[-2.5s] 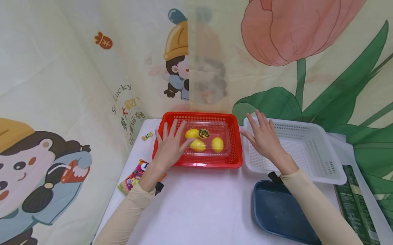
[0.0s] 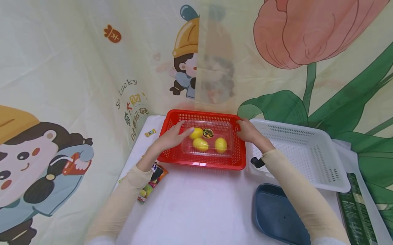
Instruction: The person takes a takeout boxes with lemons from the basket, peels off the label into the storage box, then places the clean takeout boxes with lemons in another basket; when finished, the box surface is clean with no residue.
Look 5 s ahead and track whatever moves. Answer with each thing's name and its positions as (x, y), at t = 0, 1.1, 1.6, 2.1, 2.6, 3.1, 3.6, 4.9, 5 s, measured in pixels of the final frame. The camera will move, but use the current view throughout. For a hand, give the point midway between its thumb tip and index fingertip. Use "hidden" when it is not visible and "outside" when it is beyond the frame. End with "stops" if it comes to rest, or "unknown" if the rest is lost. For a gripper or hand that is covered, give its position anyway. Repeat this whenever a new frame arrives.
left hand: (188, 127) (190, 126) (190, 129) (190, 129) (194, 126) (196, 124) (191, 120) (185, 120) (183, 124)

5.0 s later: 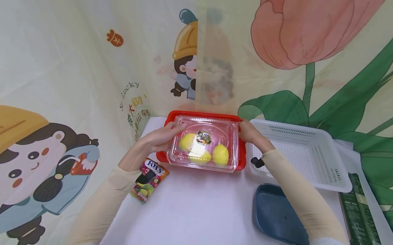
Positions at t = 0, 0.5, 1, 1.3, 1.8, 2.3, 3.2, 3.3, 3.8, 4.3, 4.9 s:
clear plastic takeout box with lemons: (203, 144) (199, 164) (195, 185) (195, 195) stops
round black and gold sticker label: (203, 137) (198, 159) (194, 181) (193, 190) stops
left hand: (184, 124) (178, 142) (172, 161) (170, 169) (171, 176) stops
right hand: (232, 131) (236, 128) (236, 128) (236, 128) (236, 128) (236, 128) (234, 126) (234, 126) (227, 124) (204, 139) (181, 178)

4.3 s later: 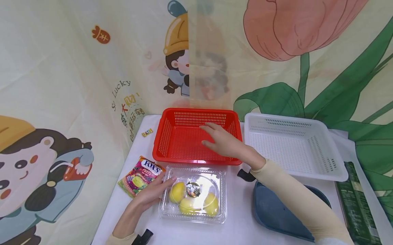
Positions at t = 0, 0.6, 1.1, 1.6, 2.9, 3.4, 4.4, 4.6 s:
round black and gold sticker label: (193, 189) (193, 189) hidden hidden hidden hidden (210, 164) (222, 159)
right hand: (200, 136) (179, 177) (180, 191) (182, 194) (187, 196) (189, 196) (210, 166) (223, 160)

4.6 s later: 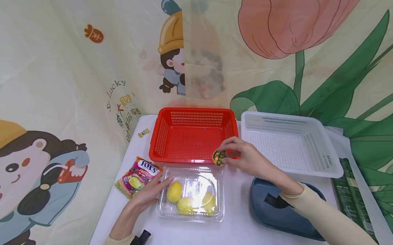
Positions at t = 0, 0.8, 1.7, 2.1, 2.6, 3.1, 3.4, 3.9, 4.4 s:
round black and gold sticker label: (219, 158) (261, 161) (271, 195) stops
right hand: (220, 159) (262, 160) (270, 194) (270, 197) (270, 201) (269, 201) (270, 201) (270, 201) (267, 197)

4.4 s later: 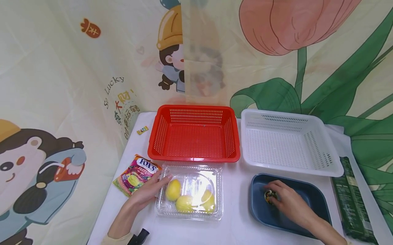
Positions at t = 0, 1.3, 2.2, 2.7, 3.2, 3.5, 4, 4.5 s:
right hand: (266, 195) (302, 132) (329, 130) (330, 134) stops

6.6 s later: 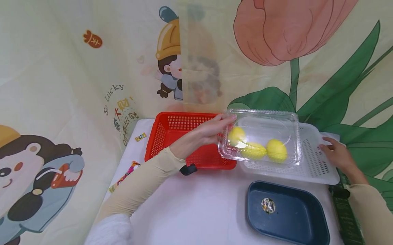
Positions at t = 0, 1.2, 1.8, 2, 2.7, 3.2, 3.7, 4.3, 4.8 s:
clear plastic takeout box with lemons: (260, 137) (290, 131) (290, 137) (289, 137) (290, 142) (288, 143) (287, 145) (285, 147) (285, 147)
left hand: (234, 117) (263, 114) (266, 122) (267, 123) (267, 127) (267, 129) (266, 131) (265, 134) (265, 134)

